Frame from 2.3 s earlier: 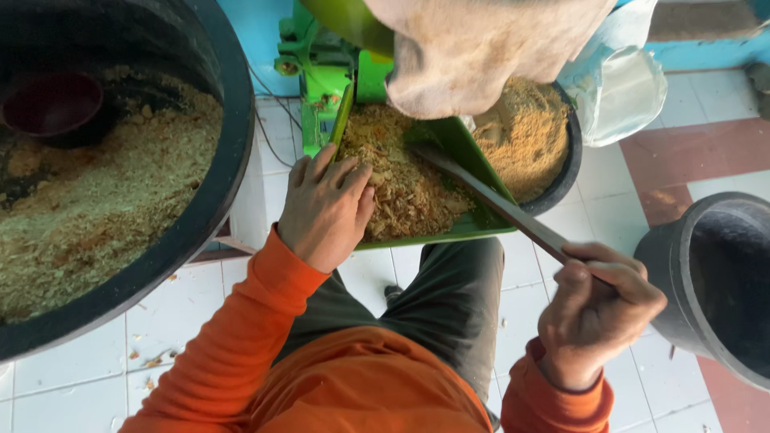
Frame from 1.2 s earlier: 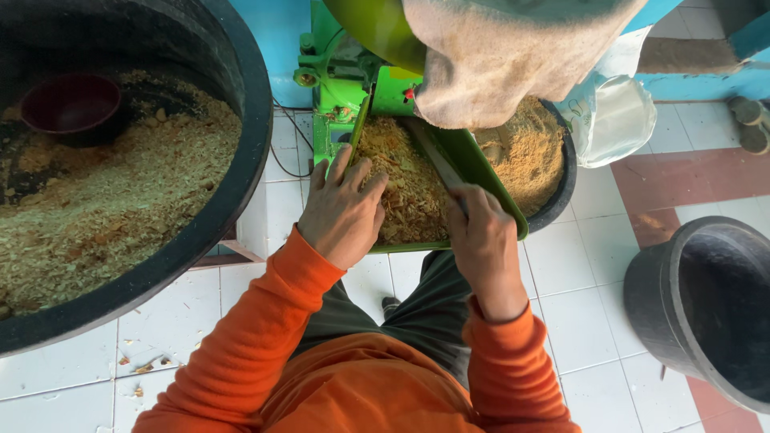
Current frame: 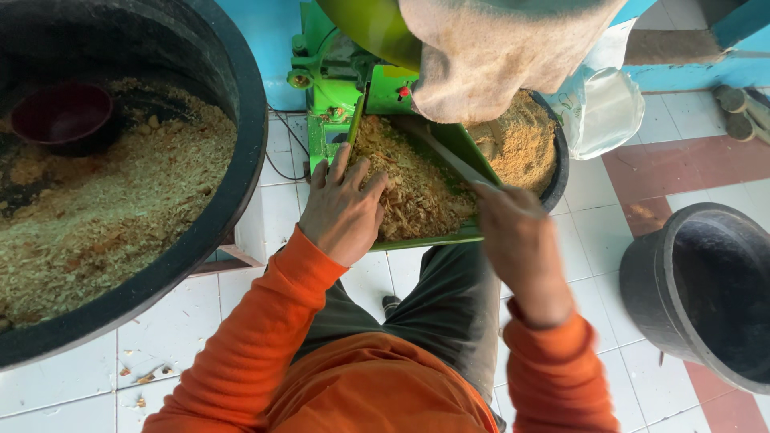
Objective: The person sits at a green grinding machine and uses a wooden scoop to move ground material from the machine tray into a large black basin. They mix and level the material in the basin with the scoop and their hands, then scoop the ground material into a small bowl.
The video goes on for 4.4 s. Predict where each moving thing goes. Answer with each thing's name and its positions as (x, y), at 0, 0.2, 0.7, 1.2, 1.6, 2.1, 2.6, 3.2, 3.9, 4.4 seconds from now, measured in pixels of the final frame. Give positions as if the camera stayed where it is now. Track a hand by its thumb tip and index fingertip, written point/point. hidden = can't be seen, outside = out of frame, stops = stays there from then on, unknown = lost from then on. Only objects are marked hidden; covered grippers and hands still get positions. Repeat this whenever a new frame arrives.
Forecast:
wooden spatula: (463, 170) (517, 188) (598, 224) (488, 184) (478, 188) (449, 165) (448, 175) (459, 186) (443, 191) (510, 198)
right hand: (488, 201)/(478, 187) (606, 243)/(595, 217) (638, 222)/(622, 205) (535, 241)/(528, 222) (509, 229)/(504, 211) (467, 198)/(460, 173) (466, 210)/(461, 187) (488, 229)/(480, 206) (460, 236)/(456, 208) (592, 265)/(591, 262)

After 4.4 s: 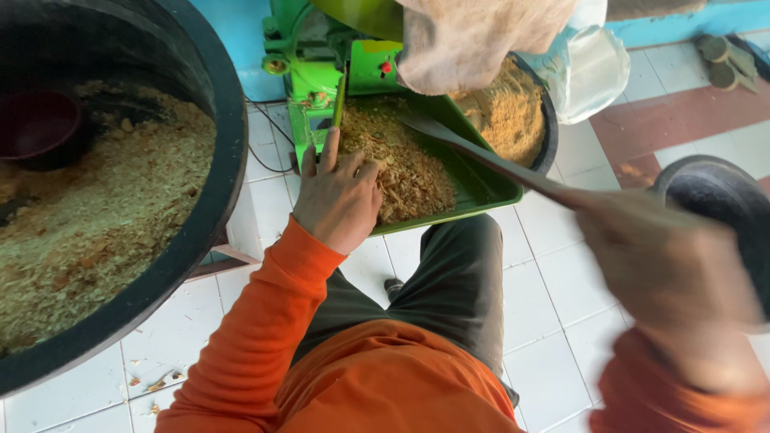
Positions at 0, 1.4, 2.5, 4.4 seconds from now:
wooden spatula: (505, 168) (433, 137) (431, 133) (472, 147)
right hand: (593, 228)/(592, 226) (447, 170)/(444, 152) (448, 167)/(439, 157) (538, 178)/(523, 147)

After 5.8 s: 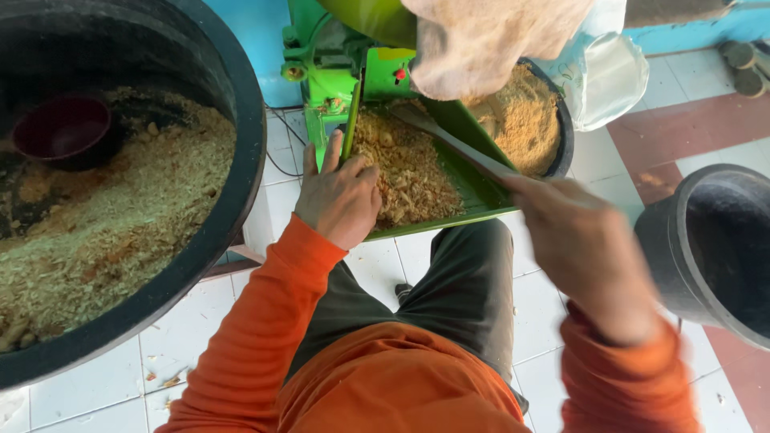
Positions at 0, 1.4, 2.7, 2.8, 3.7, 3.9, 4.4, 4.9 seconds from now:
wooden spatula: (475, 158) (495, 177) (436, 142) (439, 142) (451, 147) (451, 148) (533, 160) (515, 165)
left hand: (373, 191)/(370, 175) (367, 172)/(366, 166) (386, 185)/(385, 164) (387, 185)/(386, 164) (382, 184)/(384, 161) (383, 184)/(382, 163) (379, 174)/(384, 162) (354, 163)/(361, 143)
right hand: (526, 204)/(512, 178) (541, 223)/(536, 200) (448, 172)/(454, 162) (454, 173)/(461, 163) (469, 180)/(464, 161) (471, 177)/(465, 156) (587, 220)/(588, 192) (563, 223)/(555, 201)

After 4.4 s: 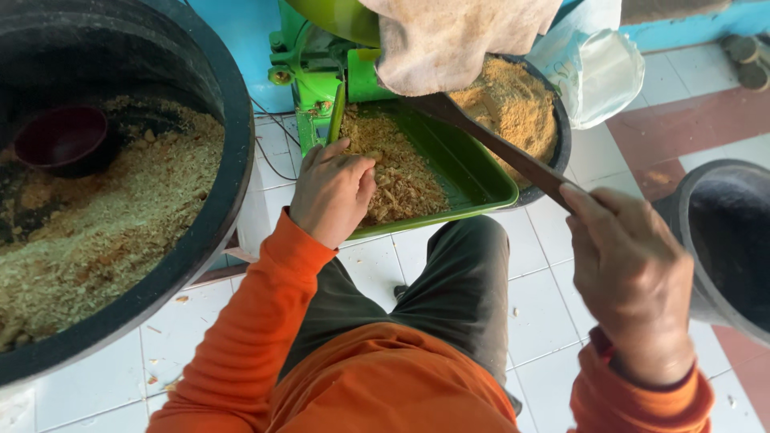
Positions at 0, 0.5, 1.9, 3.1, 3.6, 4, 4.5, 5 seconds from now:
wooden spatula: (511, 156) (498, 163) (512, 159) (418, 133) (461, 149) (402, 134) (471, 148) (458, 172)
left hand: (367, 174)/(371, 163) (339, 164)/(344, 143) (499, 222)/(494, 176) (449, 206)/(438, 188) (444, 204)/(434, 183) (418, 217)/(424, 189) (431, 202)/(438, 174) (411, 215)/(422, 186)
right hand: (567, 215)/(566, 187) (548, 219)/(538, 198) (545, 190)/(546, 192) (431, 124)/(427, 130) (498, 151)/(493, 156) (408, 127)/(405, 127) (499, 149)/(495, 153) (483, 184)/(489, 189)

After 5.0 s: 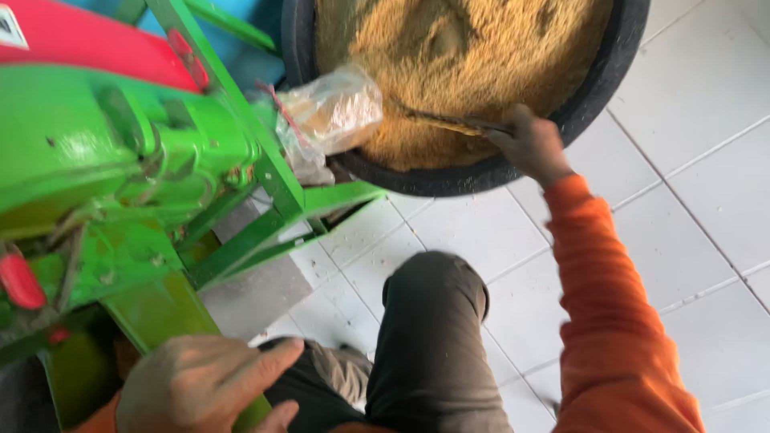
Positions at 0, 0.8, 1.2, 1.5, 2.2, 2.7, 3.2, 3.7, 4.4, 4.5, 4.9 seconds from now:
wooden spatula: (448, 121) (447, 141) (420, 87) (405, 95) (386, 95) (372, 92) (367, 95) (379, 80) (419, 69) (443, 60) (473, 78)
left hand: (283, 403)/(292, 341) (308, 362)/(304, 303) (320, 378)/(308, 330) (334, 377)/(322, 327) (397, 312)/(358, 276) (334, 172)/(325, 168) (324, 179)/(312, 155) (329, 168)/(320, 143) (328, 142)/(325, 125) (334, 135)/(330, 122) (349, 129)/(349, 117)
right hand: (492, 122)/(508, 121) (525, 99)/(535, 95) (497, 85)/(497, 90) (485, 88)/(482, 96) (441, 85)/(433, 78) (415, 93)/(397, 87) (404, 90)/(379, 90) (418, 88)/(392, 79) (519, 48)/(489, 31) (561, 35)/(538, 9) (586, 77)/(586, 66)

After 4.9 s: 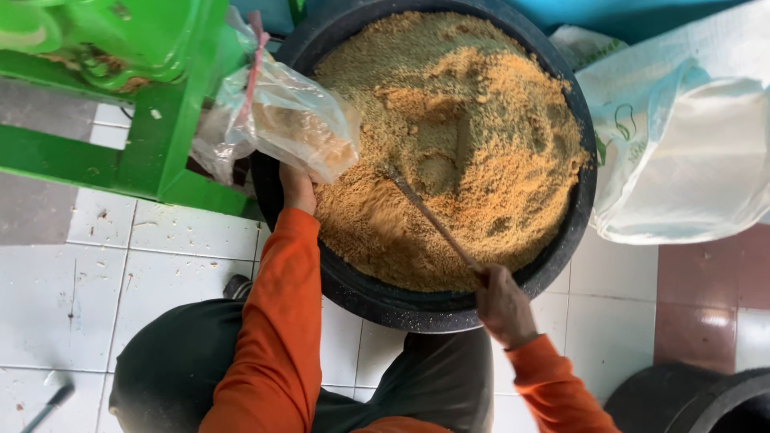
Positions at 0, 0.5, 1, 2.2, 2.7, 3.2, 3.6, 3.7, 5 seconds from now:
wooden spatula: (436, 224) (529, 230) (575, 238) (517, 195) (517, 195) (517, 195) (511, 212) (523, 213) (588, 260)
left hand: (288, 136)/(298, 126) (337, 134)/(333, 126) (450, 107)/(410, 112) (422, 194)/(403, 167) (376, 140)/(383, 131) (362, 178)/(373, 170) (287, 138)/(264, 115) (282, 138)/(266, 117) (453, 81)/(426, 76)
right hand: (481, 282)/(487, 275) (526, 303)/(534, 284) (534, 315)/(544, 299) (545, 106)/(562, 85) (466, 127)/(440, 97) (442, 204)/(449, 182) (519, 277)/(531, 269) (530, 279)/(541, 274) (566, 331)/(578, 323)

